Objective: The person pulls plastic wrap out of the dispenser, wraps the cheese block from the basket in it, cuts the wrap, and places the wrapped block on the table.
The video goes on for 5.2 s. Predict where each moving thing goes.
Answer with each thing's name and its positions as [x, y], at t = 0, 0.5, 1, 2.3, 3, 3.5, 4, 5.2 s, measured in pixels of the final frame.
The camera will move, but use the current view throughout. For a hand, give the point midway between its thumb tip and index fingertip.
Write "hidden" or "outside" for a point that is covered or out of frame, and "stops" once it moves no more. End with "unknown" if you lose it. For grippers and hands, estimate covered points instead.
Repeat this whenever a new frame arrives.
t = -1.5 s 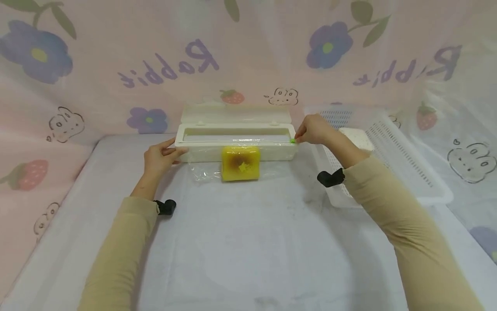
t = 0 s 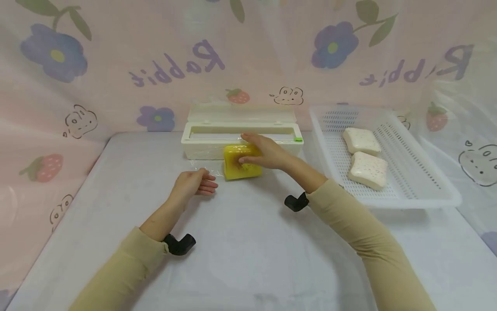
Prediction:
yellow cheese block in plastic wrap: [242, 162] [243, 162] [242, 164] [244, 191] [241, 198] stops
left hand: [210, 175] [228, 181] [231, 182] [226, 179] [225, 180] [230, 173] [235, 174] [234, 191]
right hand: [242, 148] [242, 149] [244, 154] [257, 189] [258, 179] [251, 173] [249, 173] [255, 190]

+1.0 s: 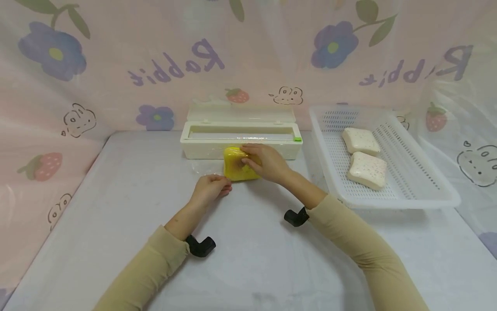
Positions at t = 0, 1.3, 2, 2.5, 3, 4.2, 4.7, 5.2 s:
yellow cheese block in plastic wrap: [241, 163] [243, 191] [240, 198] stops
left hand: [231, 181] [225, 178] [224, 179] [230, 172] [234, 174] [233, 190] [227, 199] [230, 210]
right hand: [243, 154] [257, 189] [257, 179] [250, 172] [248, 173] [254, 190] [264, 184] [253, 208]

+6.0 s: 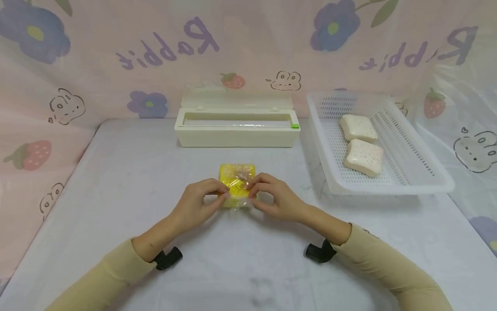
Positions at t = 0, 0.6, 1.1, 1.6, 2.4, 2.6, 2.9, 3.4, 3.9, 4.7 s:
yellow cheese block in plastic wrap: [237, 185] [238, 185] [238, 184] [237, 183] [236, 183] [237, 183] [236, 183] [236, 184] [231, 181] [223, 181]
left hand: [230, 198] [230, 196] [226, 196] [242, 204] [238, 201] [243, 200] [243, 196] [236, 192] [218, 182] [203, 171]
right hand: [252, 202] [255, 195] [261, 192] [255, 194] [256, 173] [257, 166] [247, 170] [248, 175] [247, 166] [240, 171]

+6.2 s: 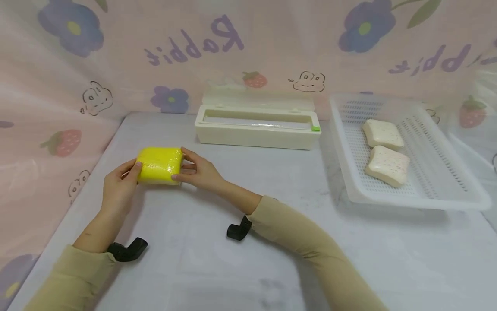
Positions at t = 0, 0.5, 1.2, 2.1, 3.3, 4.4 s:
yellow cheese block in plastic wrap: [159, 165] [136, 165] [121, 162] [128, 162] [123, 164] [123, 164]
left hand: [137, 160] [111, 160] [97, 159] [122, 142] [187, 132] [211, 121]
right hand: [177, 162] [152, 162] [137, 158] [187, 163] [267, 135] [300, 125]

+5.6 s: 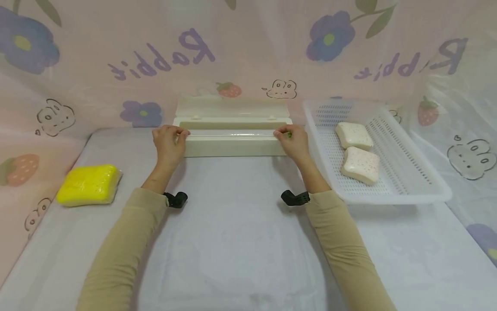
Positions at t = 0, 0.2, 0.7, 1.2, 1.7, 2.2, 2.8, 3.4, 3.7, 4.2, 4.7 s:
clear plastic wrap sheet: [231, 133] [232, 133] [232, 131] [231, 129] [231, 125] [230, 121] [230, 118] [231, 119] [230, 121] [231, 126] [230, 142]
left hand: [188, 132] [187, 130] [184, 125] [181, 119] [177, 112] [170, 104] [161, 99] [152, 97] [151, 106] [137, 120] [131, 147]
right hand: [279, 133] [279, 129] [281, 122] [285, 116] [288, 106] [294, 98] [304, 91] [311, 90] [311, 93] [325, 101] [330, 134]

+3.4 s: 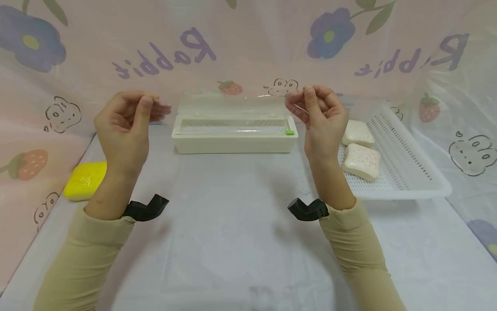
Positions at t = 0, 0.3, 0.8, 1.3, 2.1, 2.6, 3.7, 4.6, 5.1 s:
clear plastic wrap sheet: [231, 115] [230, 116] [231, 121] [230, 137] [234, 161] [236, 178] [235, 186] stops
left hand: [155, 94] [154, 103] [140, 115] [135, 141] [152, 181] [167, 218] [181, 252] [182, 243] [179, 227]
right hand: [309, 86] [309, 89] [322, 96] [327, 128] [318, 178] [310, 211] [294, 242] [295, 236] [296, 223]

